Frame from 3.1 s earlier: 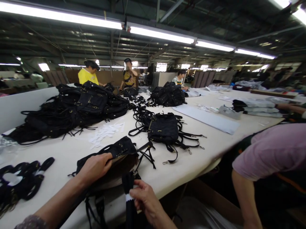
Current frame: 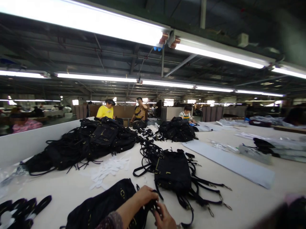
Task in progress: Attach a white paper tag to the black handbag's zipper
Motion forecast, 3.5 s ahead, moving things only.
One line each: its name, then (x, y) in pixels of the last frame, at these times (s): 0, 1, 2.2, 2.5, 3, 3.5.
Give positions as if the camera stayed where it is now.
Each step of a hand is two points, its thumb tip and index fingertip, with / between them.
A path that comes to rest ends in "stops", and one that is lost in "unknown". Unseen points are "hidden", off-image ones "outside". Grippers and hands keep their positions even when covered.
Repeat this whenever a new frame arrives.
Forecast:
black handbag with gold buckles: (108, 207) (102, 216) (99, 217) (100, 221) (97, 224) (94, 228)
left hand: (157, 194)/(157, 198) (155, 191)/(155, 198) (149, 202)/(148, 204) (97, 207)/(100, 210) outside unknown
right hand: (156, 206)/(154, 202) (143, 228)/outside outside outside outside outside

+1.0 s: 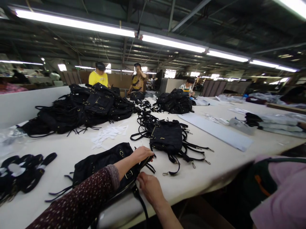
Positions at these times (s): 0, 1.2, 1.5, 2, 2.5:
black handbag with gold buckles: (105, 169) (102, 169) (104, 173) (101, 174) (99, 177)
left hand: (153, 153)/(152, 158) (146, 160)/(145, 161) (99, 164)/(103, 166) (72, 225)/(78, 222) unknown
right hand: (140, 177)/(140, 180) (124, 191)/(124, 192) (112, 201)/(109, 203) (77, 228)/(88, 215) (99, 212)/(97, 208)

